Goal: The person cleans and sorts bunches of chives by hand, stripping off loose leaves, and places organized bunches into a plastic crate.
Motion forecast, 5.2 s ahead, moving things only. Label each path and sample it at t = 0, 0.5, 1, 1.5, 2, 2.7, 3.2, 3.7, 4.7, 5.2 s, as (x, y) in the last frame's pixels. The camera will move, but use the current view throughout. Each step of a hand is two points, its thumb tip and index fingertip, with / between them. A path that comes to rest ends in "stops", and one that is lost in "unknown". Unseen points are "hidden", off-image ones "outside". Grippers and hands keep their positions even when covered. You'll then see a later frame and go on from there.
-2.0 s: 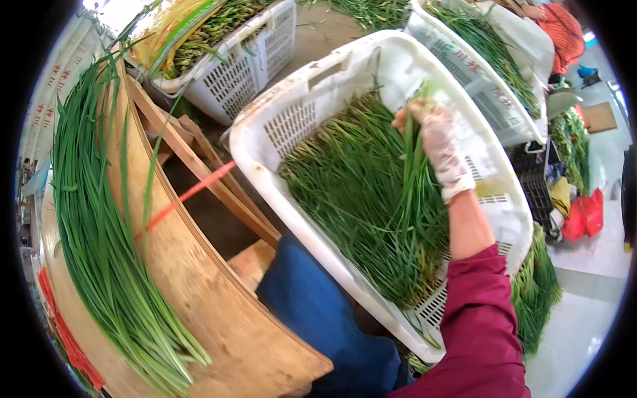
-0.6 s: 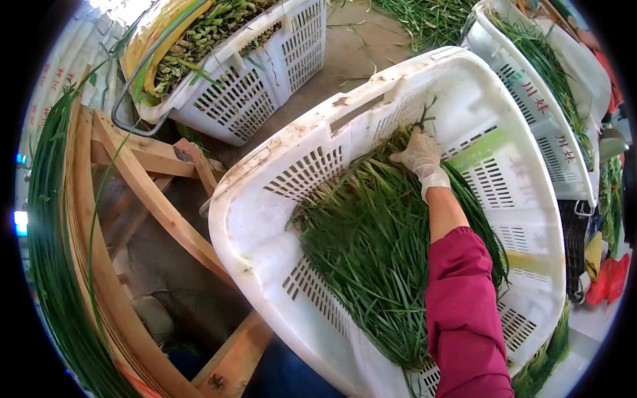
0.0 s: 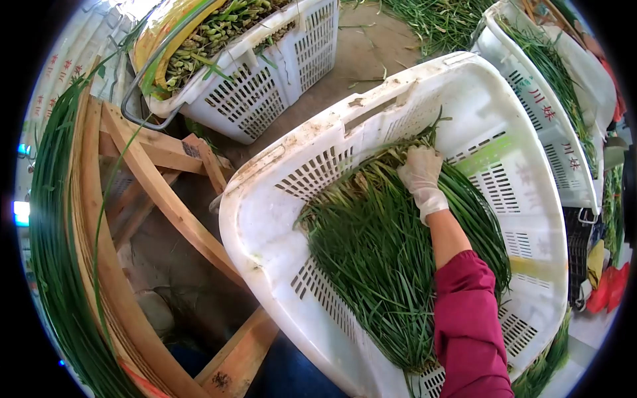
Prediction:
bunch of green chives: hidden (473, 208) (466, 201) (504, 342) (492, 371) hidden hidden hidden hidden hidden

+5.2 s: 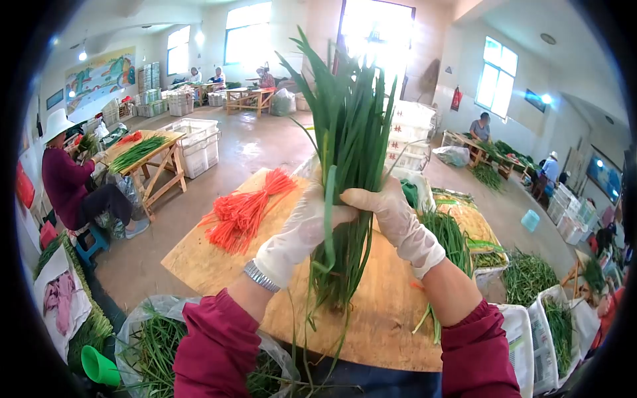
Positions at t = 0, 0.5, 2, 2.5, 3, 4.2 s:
bunch of green chives: (346, 179) (361, 187) (363, 242) (366, 242) (394, 228) (393, 217)
left hand: (356, 214)/(342, 165) (366, 215)/(356, 163) (264, 366)/(235, 334) (177, 363)/(169, 352) outside (362, 283)/(351, 277)
right hand: (345, 191)/(346, 167) (343, 147)/(344, 150) (373, 154)/(378, 148) (378, 155)/(382, 151) (401, 142)/(405, 146) (408, 142)/(404, 152)

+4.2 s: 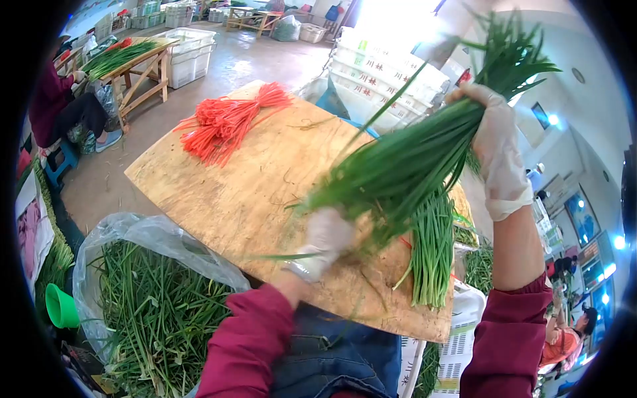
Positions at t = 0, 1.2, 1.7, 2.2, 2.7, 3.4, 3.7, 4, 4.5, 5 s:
bunch of green chives: (423, 154) (387, 119) (379, 128) (341, 148) (346, 152) (245, 251) (286, 266) (298, 277) (310, 291) (328, 297)
left hand: (357, 222)/(343, 213) (250, 282)/(251, 270) (271, 309)/(273, 298) (230, 260)/(228, 250) (275, 193)/(272, 181) (118, 292)/(124, 295) (126, 329)/(119, 326) (201, 286)/(198, 275) (194, 309)/(196, 313) (236, 285)/(243, 266)
right hand: (464, 82)/(455, 90) (422, 36)/(416, 37) (418, 36)/(412, 41) (379, 58)/(369, 70) (398, 62)/(390, 69) (334, 139)/(326, 152) (379, 194)/(374, 205) (390, 208)/(386, 212) (409, 230)/(406, 229) (420, 242)/(415, 243)

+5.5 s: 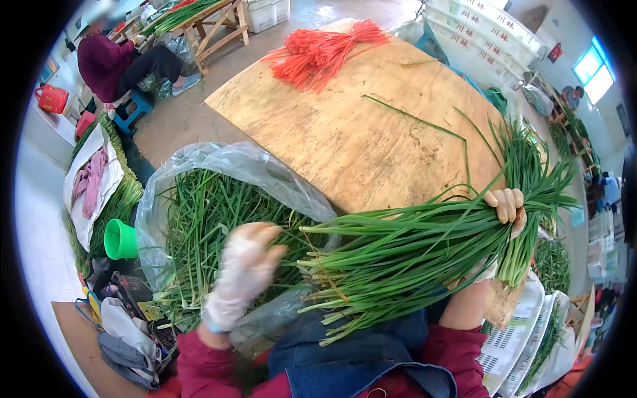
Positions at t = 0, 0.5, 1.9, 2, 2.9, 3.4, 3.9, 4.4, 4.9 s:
left hand: (280, 247)/(273, 228) (306, 208)/(316, 211) (359, 199)/(370, 185) (332, 196)/(342, 191) (303, 293)/(299, 272) (375, 280)/(363, 263) (329, 248)/(336, 256) (275, 280)/(273, 269) (338, 264)/(337, 261)
right hand: (525, 210)/(521, 209) (525, 212)/(521, 211) (527, 215)/(523, 215) (524, 209)/(519, 210) (517, 204)/(512, 200) (516, 207)/(513, 204) (515, 205)/(511, 200) (511, 196)/(506, 198) (510, 196)/(505, 202)

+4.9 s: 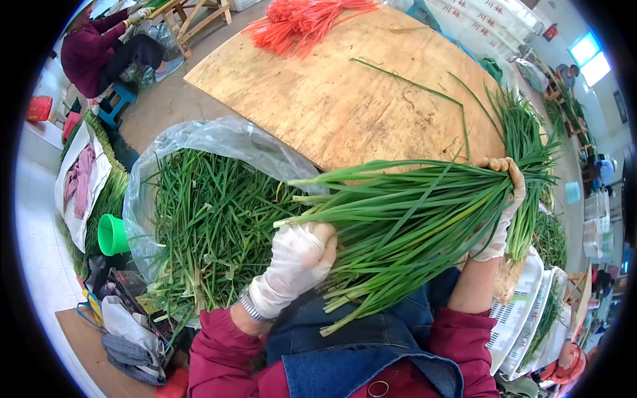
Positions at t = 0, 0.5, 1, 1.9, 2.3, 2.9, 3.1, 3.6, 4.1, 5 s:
left hand: (331, 238)/(329, 235) (197, 257)/(197, 249) (334, 244)/(331, 238) (315, 230)/(317, 226) (281, 259)/(270, 262) (245, 248)/(245, 247) (186, 260)/(184, 253) (332, 245)/(335, 241) (192, 249)/(191, 248) (186, 236)/(186, 233)

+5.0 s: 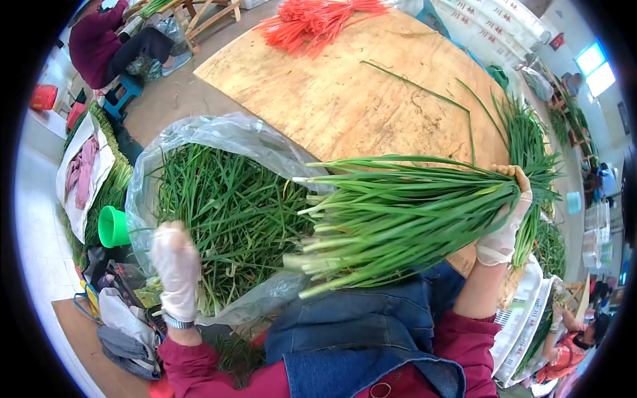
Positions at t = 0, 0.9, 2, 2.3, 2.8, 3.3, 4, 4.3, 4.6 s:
bunch of green chives: (408, 214) (401, 207) (414, 225) (409, 221) (416, 227) (416, 229) (415, 212) (417, 219) (421, 223)
left hand: (191, 230)/(190, 228) (244, 199)/(238, 211) (322, 218)/(329, 204) (308, 200)/(312, 193) (305, 203)/(313, 189) (323, 230)/(329, 207) (320, 218)/(324, 197) (310, 201)/(315, 189) (308, 222)/(314, 211)
right hand: (520, 169)/(512, 174) (508, 159)/(502, 163) (520, 168)/(518, 174) (521, 164)/(518, 166) (528, 171)/(525, 173) (527, 166)/(523, 164) (513, 140)/(510, 149) (515, 149)/(512, 153) (524, 160)/(520, 158)

